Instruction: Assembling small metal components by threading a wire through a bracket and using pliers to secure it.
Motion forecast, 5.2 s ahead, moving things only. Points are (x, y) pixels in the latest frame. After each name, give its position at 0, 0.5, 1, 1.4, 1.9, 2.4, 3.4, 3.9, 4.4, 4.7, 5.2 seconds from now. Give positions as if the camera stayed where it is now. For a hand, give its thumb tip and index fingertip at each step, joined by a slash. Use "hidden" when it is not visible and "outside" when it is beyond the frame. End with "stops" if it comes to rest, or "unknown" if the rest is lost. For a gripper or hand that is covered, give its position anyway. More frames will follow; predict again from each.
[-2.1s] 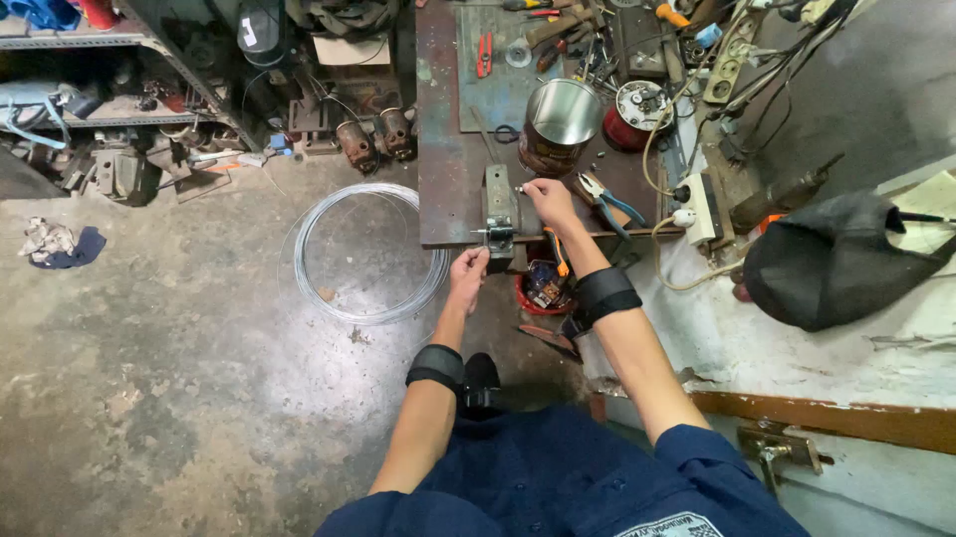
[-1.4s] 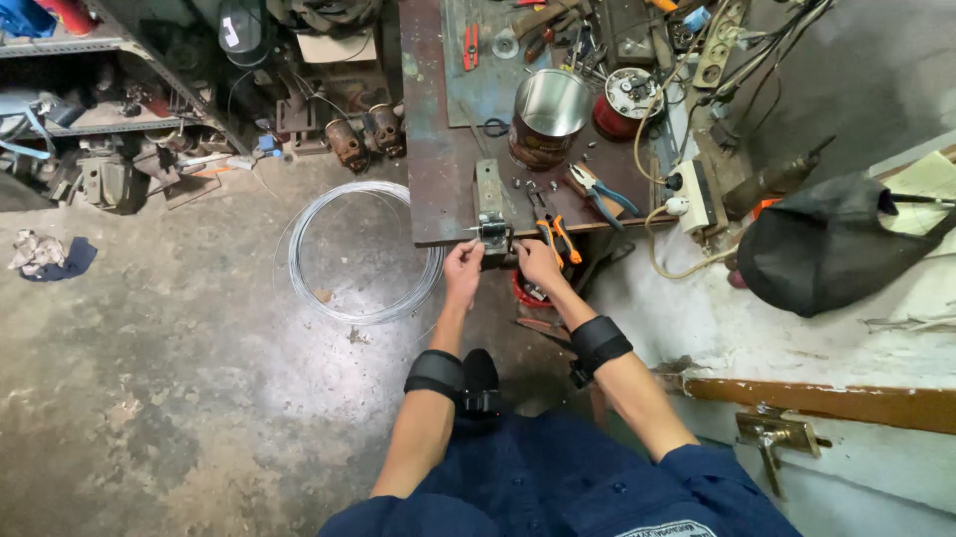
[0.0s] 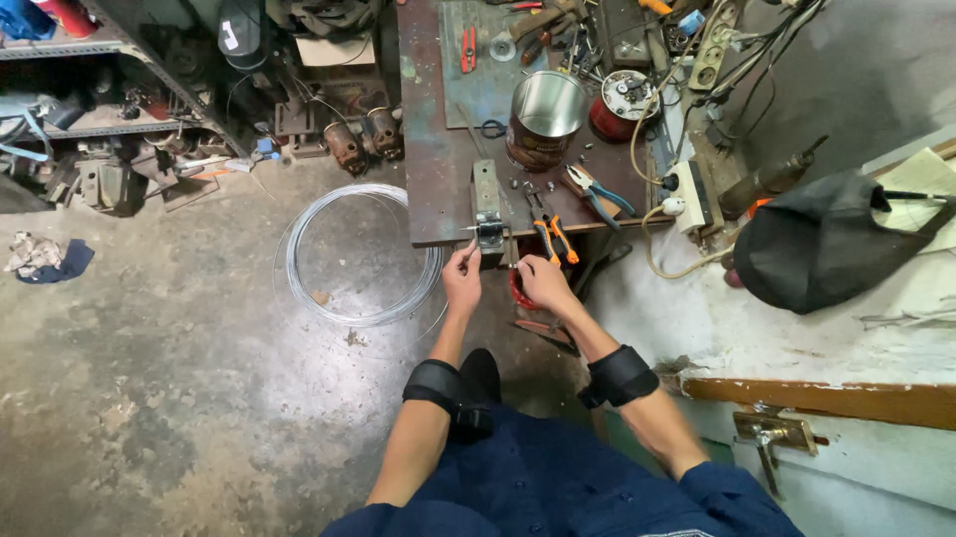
metal crank handle: (512, 257) (521, 226) (507, 208) (514, 251) (516, 211) (510, 236) (508, 204) (514, 251) (505, 198) (509, 232) (511, 232)
right hand: (519, 263)/(519, 266) (536, 216)/(535, 212) (512, 194)/(512, 193) (519, 257)/(520, 260) (526, 198)/(524, 202) (511, 234)/(512, 233) (511, 179)/(511, 181) (524, 257)/(528, 263) (513, 179)/(512, 180) (510, 232)/(511, 233) (525, 239)/(522, 235)

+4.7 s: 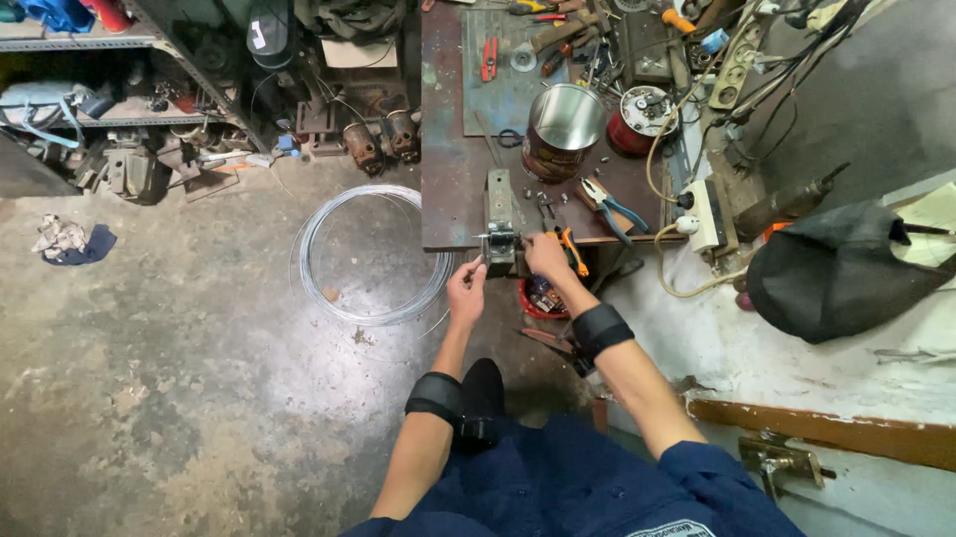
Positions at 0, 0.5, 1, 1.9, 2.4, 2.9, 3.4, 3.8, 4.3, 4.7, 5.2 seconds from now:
metal crank handle: (523, 242) (526, 243) (523, 230) (525, 215) (522, 255) (526, 229) (521, 228) (523, 259) (530, 235) (527, 225) (524, 219)
right hand: (525, 241)/(525, 242) (539, 251)/(536, 247) (524, 222)/(526, 218) (541, 203)/(537, 199) (535, 260)/(534, 259) (540, 227)/(540, 221) (523, 223)/(522, 219) (532, 268)/(531, 267) (541, 236)/(540, 233) (544, 216)/(542, 211) (541, 205)/(539, 202)

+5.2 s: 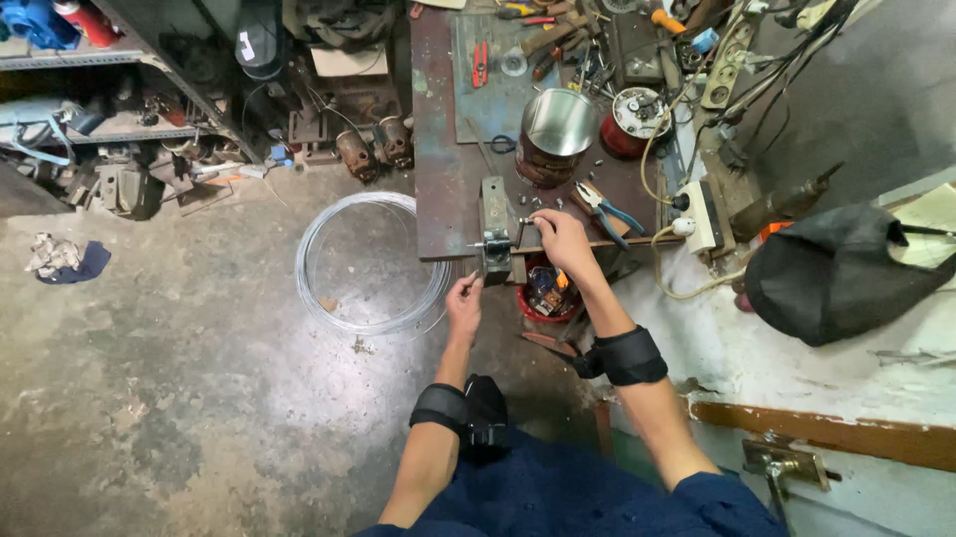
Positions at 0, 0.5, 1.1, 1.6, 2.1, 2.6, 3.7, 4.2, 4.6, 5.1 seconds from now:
metal crank handle: (521, 231) (523, 265) (521, 268) (522, 230) (527, 249) (532, 251) hidden hidden hidden hidden
length of silver wire: (447, 310) (444, 305) (439, 294) (435, 286) (431, 277) (426, 269) (443, 245) (444, 260) stops
orange-handled cutting pincers: (557, 261) (557, 261) (557, 261) (557, 261) (557, 261) (557, 261) (579, 237) (585, 228) (578, 243) (571, 246)
left hand: (480, 280)/(480, 273) (481, 274)/(476, 264) (486, 246)/(486, 242) (486, 246)/(484, 242) (486, 245)/(484, 243) (439, 252)/(438, 250) (524, 207)/(527, 199) (518, 210)/(518, 187) stops
right hand: (538, 217)/(535, 214) (537, 280)/(533, 278) (515, 283)/(533, 274) (528, 245)/(520, 216) (542, 242)/(540, 260) (527, 259)/(532, 235) (561, 275)/(569, 248) (568, 256)/(569, 243) (565, 272)/(559, 256) (561, 269)/(558, 247)

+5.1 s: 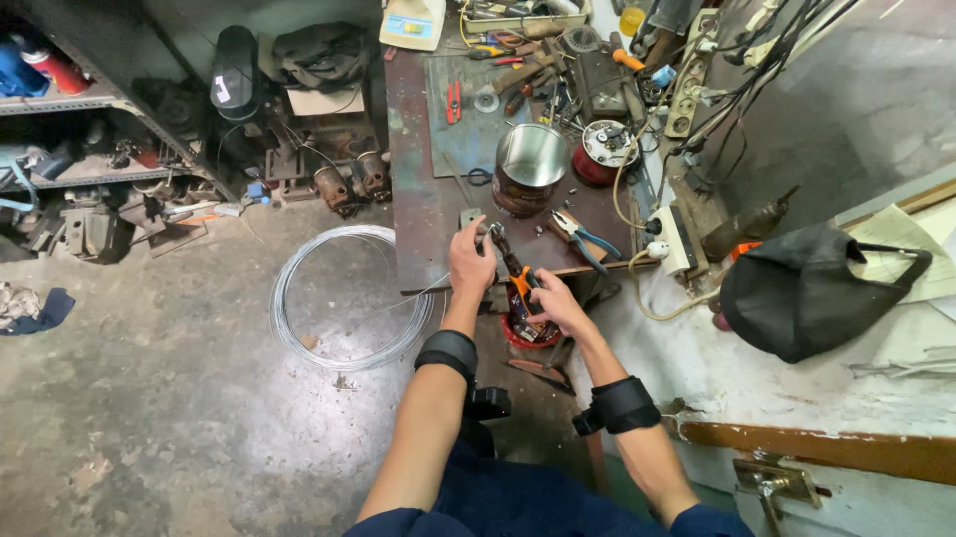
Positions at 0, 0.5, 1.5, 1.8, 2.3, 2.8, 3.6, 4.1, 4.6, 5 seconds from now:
length of silver wire: (421, 292) (422, 294) (424, 293) (427, 289) (434, 309) (408, 304) (416, 294) stops
orange-handled cutting pincers: (517, 274) (512, 275) (515, 279) (517, 279) (514, 267) (515, 267) (523, 262) stops
right hand: (532, 294)/(528, 273) (531, 293)/(531, 270) (528, 289)/(520, 282) (522, 284)/(517, 276) (513, 290)/(513, 284) (520, 282)/(529, 266) (522, 285)/(538, 261) (514, 287)/(526, 248) (510, 298)/(513, 247) (508, 299)/(515, 246)

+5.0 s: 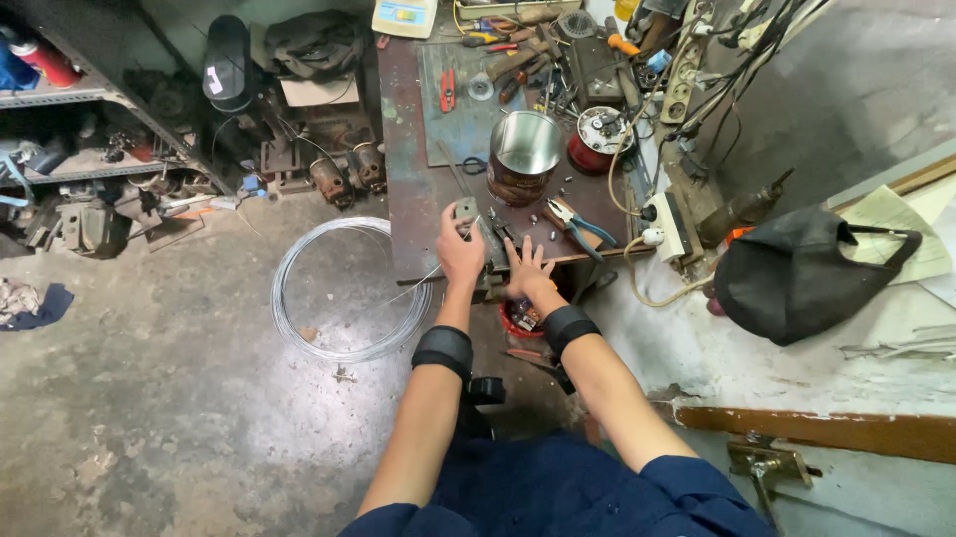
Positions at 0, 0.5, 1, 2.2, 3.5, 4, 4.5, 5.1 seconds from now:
length of silver wire: (414, 286) (379, 298) (369, 269) (372, 217) (381, 189) (376, 186) (377, 188) (377, 195)
blue-handled pliers: (577, 225) (577, 225) (577, 225) (577, 225) (577, 225) (577, 225) (568, 227) (542, 227)
small wire coil: hidden hidden hidden hidden (529, 223) (536, 243) hidden hidden
left hand: (474, 225)/(455, 203) (455, 248)/(446, 221) (461, 240)/(456, 218) (500, 250)/(496, 225) (488, 249)/(492, 226) stops
right hand: (501, 293)/(508, 239) (502, 301)/(508, 241) (497, 296)/(508, 240) (501, 292)/(505, 238) (538, 245)/(538, 226) (542, 245)/(535, 239) (558, 247)/(584, 220) (541, 235)/(533, 239)

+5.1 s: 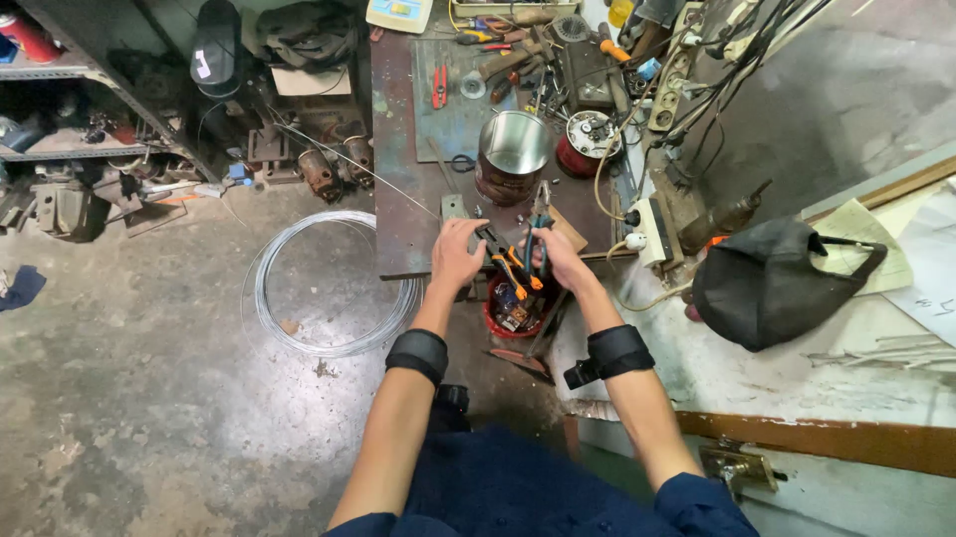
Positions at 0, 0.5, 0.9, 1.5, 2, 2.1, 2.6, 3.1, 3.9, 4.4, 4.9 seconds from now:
blue-handled pliers: (539, 221) (497, 223) (505, 217) (487, 246) (484, 247) (488, 247) (506, 254) (509, 263) (503, 259) (501, 270) (510, 256)
left hand: (484, 243)/(485, 221) (462, 240)/(484, 228) (440, 238)/(468, 225) (431, 233)/(470, 218) (476, 251)/(483, 243) (471, 252)/(474, 239) (473, 259)/(476, 244) stops
right hand: (536, 229)/(528, 233) (501, 223)/(479, 232) (501, 227)/(484, 230) (475, 262)/(482, 245) (484, 259)/(487, 241) (486, 258)/(492, 241) (514, 273)/(513, 236) (536, 281)/(513, 238) (529, 278)/(514, 254) (496, 300)/(494, 263) (523, 280)/(519, 257)

